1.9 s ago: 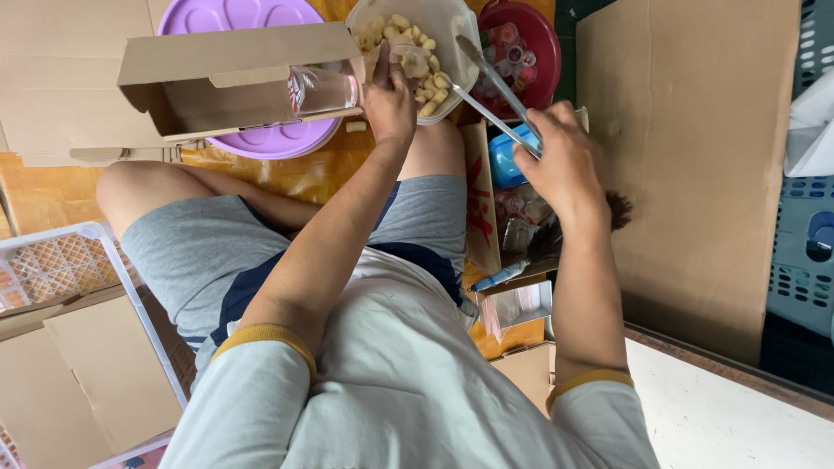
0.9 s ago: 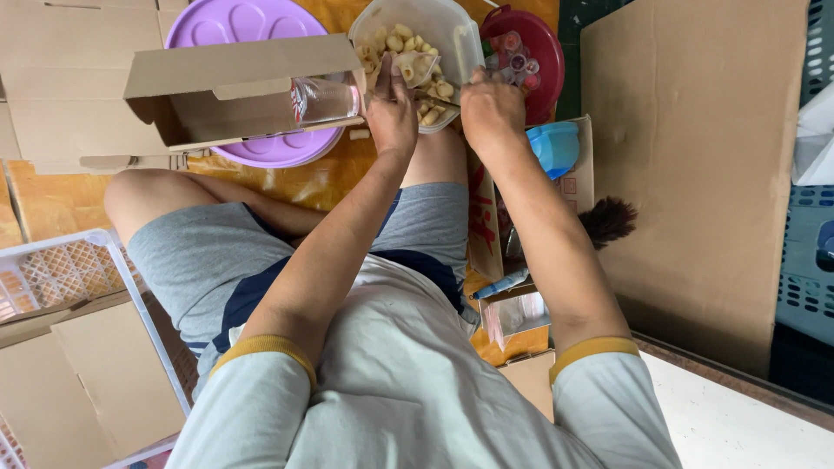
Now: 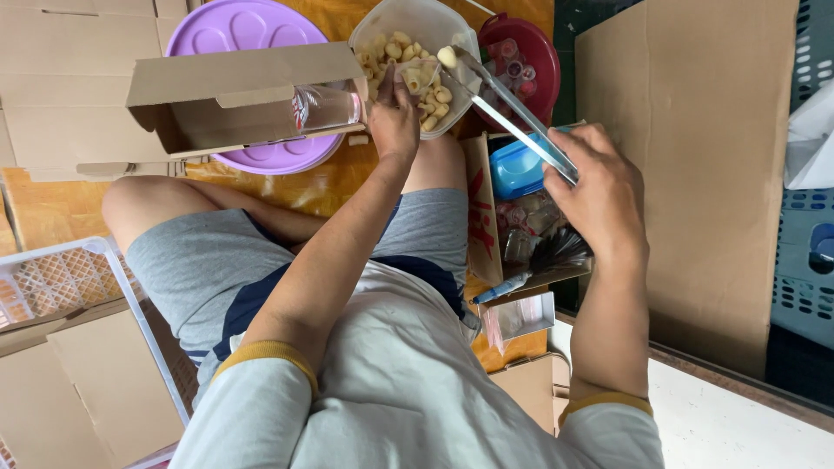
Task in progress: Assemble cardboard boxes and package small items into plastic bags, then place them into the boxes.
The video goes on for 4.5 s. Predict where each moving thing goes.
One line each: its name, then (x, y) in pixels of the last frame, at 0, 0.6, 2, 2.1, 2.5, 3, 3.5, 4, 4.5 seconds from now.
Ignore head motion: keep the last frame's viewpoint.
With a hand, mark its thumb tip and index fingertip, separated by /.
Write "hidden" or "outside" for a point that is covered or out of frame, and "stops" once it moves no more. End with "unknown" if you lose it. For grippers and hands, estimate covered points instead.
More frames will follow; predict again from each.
metal tongs: (508, 115) (500, 99) (483, 122) (479, 123) (492, 107) (442, 92) (451, 90) (453, 91) (463, 90)
right hand: (551, 164)/(554, 132) (518, 143)/(534, 112) (514, 179)/(522, 146) (509, 182)/(516, 147) (507, 152)/(522, 123) (445, 113)/(464, 104) (464, 114)/(465, 117) (458, 116)/(473, 106) (480, 120)/(488, 106)

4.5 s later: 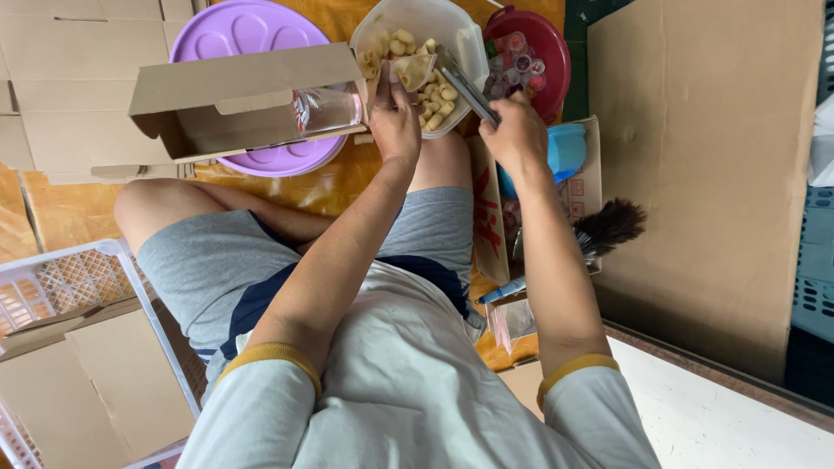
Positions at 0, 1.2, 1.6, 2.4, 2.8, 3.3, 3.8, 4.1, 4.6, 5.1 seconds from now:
metal tongs: (467, 89) (477, 96) (452, 74) (510, 145) (511, 125) (457, 79) (453, 74) (505, 83) (502, 147) (519, 141)
small clear plastic bag of snacks: (414, 72) (436, 108) (434, 105) (428, 97) (439, 101) (439, 111) (436, 107) (431, 100) stops
left hand: (392, 74)/(385, 60) (427, 106)/(427, 97) (422, 106)/(421, 94) (407, 97)/(406, 83) (417, 103)/(415, 87) (430, 109)/(427, 95) (417, 103)/(416, 89) (408, 95)/(407, 82) stops
right hand: (484, 119)/(492, 104) (492, 130)/(506, 112) (462, 103)/(474, 98) (542, 199)/(545, 171) (540, 177)/(551, 149) (481, 116)/(488, 93) (475, 106)/(480, 91) (544, 136)/(547, 105) (544, 194)/(545, 163) (550, 186)/(557, 153)

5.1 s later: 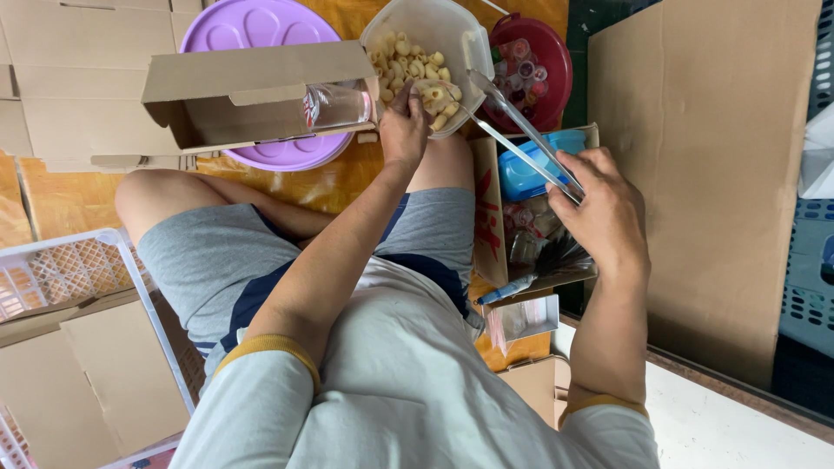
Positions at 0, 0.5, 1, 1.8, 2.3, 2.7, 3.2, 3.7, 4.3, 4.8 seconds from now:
metal tongs: (524, 141) (546, 105) (519, 60) (555, 66) (549, 64) (547, 62) stops
small clear plastic bag of snacks: (437, 96) (445, 100) (470, 118) (479, 112) (474, 106) stops
left hand: (413, 89)/(410, 79) (429, 92)/(431, 81) (454, 103)/(460, 98) (476, 139)/(466, 119) (470, 127)/(467, 113) (473, 128)/(475, 107) (465, 115)/(454, 109) (466, 113)/(458, 110) (463, 115)/(441, 107) (456, 104)/(460, 86)
right hand: (553, 186)/(561, 154) (566, 178)/(580, 145) (495, 106)/(502, 99) (522, 92)/(519, 80) (515, 92)/(515, 82) (511, 90)/(512, 80) (511, 91)/(512, 79) (514, 91)/(514, 77) (515, 91)/(514, 78) (509, 94)/(510, 82)

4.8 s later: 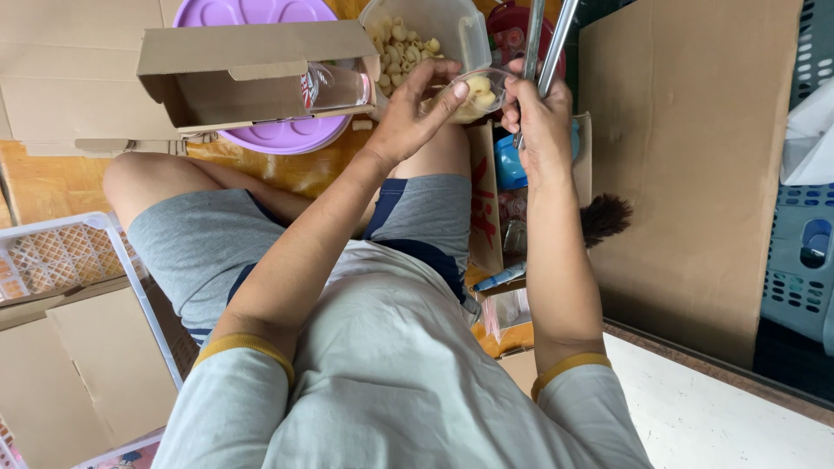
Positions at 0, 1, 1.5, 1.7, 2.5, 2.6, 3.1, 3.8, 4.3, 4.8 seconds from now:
metal tongs: (545, 55) (463, 91) (433, 62) (443, 69) (551, 150) (544, 146) (542, 144) (526, 90) (467, 90) (445, 83)
small clear plastic bag of snacks: (474, 96) (405, 165) (415, 164) (424, 152) (447, 97) (443, 97) (453, 98) (440, 112) (433, 112) (431, 111)
left hand: (460, 89)/(463, 71) (383, 164)/(391, 155) (394, 161)/(402, 154) (400, 149)/(410, 142) (430, 77)/(439, 69) (427, 78)/(439, 71) (434, 83)/(439, 70) (426, 121)/(427, 104) (421, 131)/(423, 113) (419, 128)/(420, 112)
right hand: (510, 81)/(511, 69) (474, 130)/(495, 107) (453, 99)/(465, 85) (463, 104)/(470, 88) (594, 200)/(602, 166) (585, 197)/(592, 162) (581, 194)/(589, 158) (546, 144)/(567, 117) (488, 119)/(500, 98) (466, 118)/(473, 97)

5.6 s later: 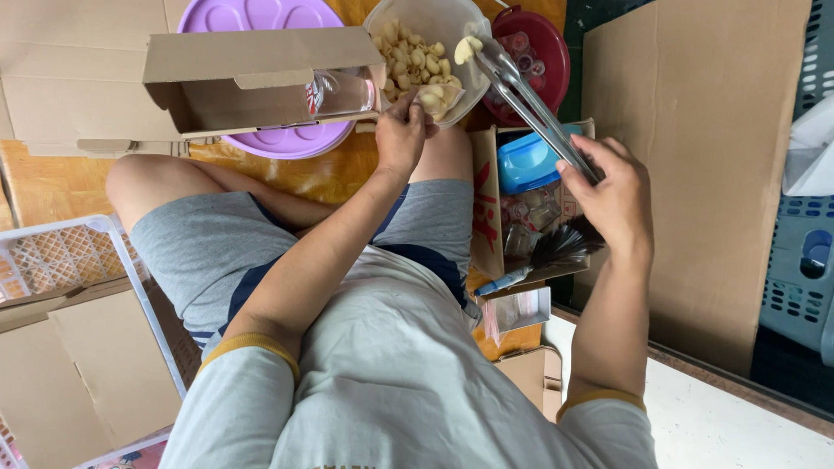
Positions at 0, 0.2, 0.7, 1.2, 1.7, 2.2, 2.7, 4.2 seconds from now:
metal tongs: (532, 109) (536, 151) (515, 168) (632, 100) (617, 131) (607, 115) (548, 68) (510, 41)
small clear plastic bag of snacks: (437, 99) (440, 99) (441, 98) (442, 118) (373, 187) (360, 181) stops
blue hexagonal plastic lid: (534, 159) (534, 159) (534, 159) (534, 159) (546, 156) (549, 150) (512, 93) (437, 54)
left hand: (415, 104)/(417, 89) (418, 99)/(422, 83) (416, 100)/(421, 81) (420, 119)/(428, 104) (356, 186)/(364, 172) (345, 182)/(351, 171) stops
right hand: (560, 167)/(571, 139) (561, 195)/(572, 165) (543, 196)/(555, 167) (594, 154)/(595, 166) (551, 142)/(568, 169) (554, 153)/(576, 166) (488, 78)/(531, 60) (452, 41)/(481, 24)

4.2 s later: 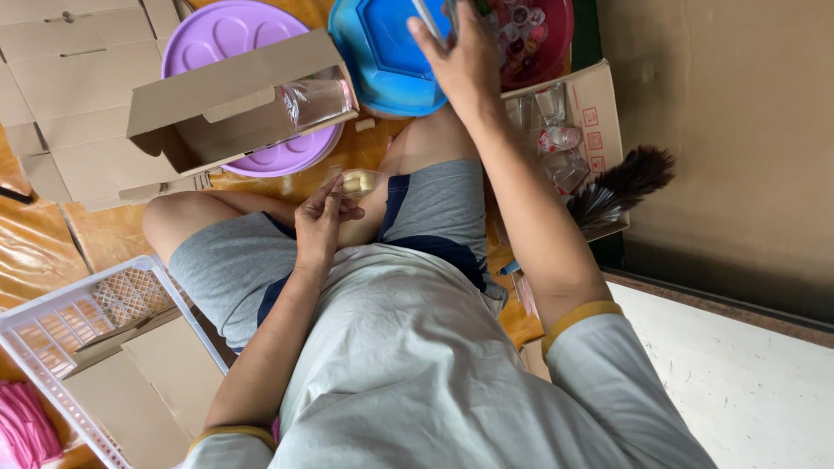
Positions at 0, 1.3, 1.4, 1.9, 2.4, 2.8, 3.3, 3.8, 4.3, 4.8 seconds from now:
metal tongs: (434, 20) (563, 105) (554, 142) (521, 167) (488, 132) (488, 132) (488, 132) (488, 132) (488, 132) hidden
small clear plastic bag of snacks: (354, 184) (360, 185) (363, 184) (358, 187) (362, 178) (379, 180) (385, 172) (385, 170) (386, 177) (390, 177)
left hand: (336, 188)/(343, 175) (338, 190)/(344, 176) (341, 188)/(346, 175) (338, 192)/(344, 179) (341, 182)/(347, 166) (361, 175)/(374, 165) (364, 166)/(378, 175) (398, 185)/(388, 149) (398, 188)/(398, 152) (401, 189)/(399, 139)
right hand: (413, 23)/outside (520, 141)/(520, 153) (519, 170)/(520, 183) (533, 140)/(515, 172) (538, 136)/(530, 169) (394, 195)/(381, 170) (395, 185)/(395, 166) (412, 166)/(414, 143) (404, 156)/(407, 142) (404, 150)/(424, 149)

